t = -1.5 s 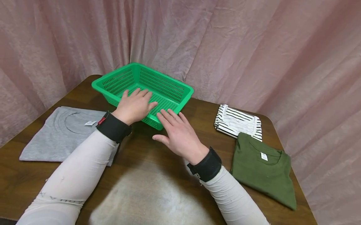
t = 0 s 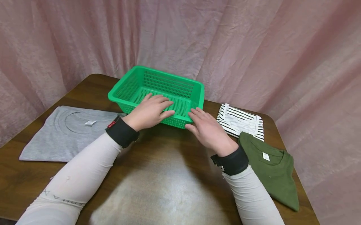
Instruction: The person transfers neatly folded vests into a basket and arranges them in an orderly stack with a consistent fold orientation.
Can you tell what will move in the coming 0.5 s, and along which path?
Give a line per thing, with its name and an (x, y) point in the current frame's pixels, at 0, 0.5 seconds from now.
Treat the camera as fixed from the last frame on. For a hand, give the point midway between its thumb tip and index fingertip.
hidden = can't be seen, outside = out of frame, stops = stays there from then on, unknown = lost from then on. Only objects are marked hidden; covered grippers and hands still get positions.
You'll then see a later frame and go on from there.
green plastic basket: (158, 97) (167, 99)
left hand: (172, 109) (177, 114)
right hand: (185, 120) (196, 122)

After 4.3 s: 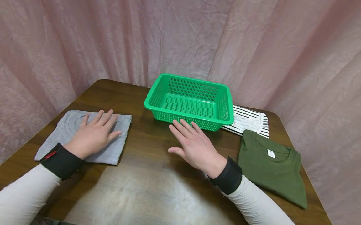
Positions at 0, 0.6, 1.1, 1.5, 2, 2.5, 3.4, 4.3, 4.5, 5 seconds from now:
folded gray shirt: (86, 137) (87, 138) (88, 138) (97, 140) (108, 143) (122, 147) (150, 152) (165, 153) stops

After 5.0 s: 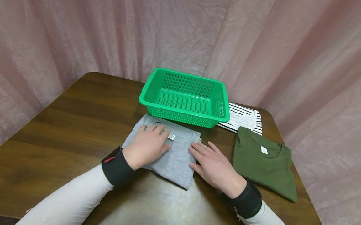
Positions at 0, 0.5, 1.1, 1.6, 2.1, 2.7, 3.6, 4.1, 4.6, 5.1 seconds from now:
folded gray shirt: (163, 150) (163, 150) (164, 149) (172, 151) (174, 151) (176, 153) stops
left hand: (167, 139) (150, 127) (138, 132) (144, 138) (146, 141) (148, 142) (150, 144) (152, 142) (152, 141) (153, 138)
right hand: (188, 157) (189, 153) (193, 152) (200, 150) (207, 151) (205, 155) (204, 154) (205, 153) stops

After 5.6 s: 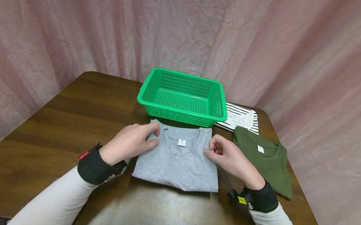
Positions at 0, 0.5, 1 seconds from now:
left hand: (156, 139) (156, 139) (156, 131)
right hand: (206, 151) (207, 150) (214, 143)

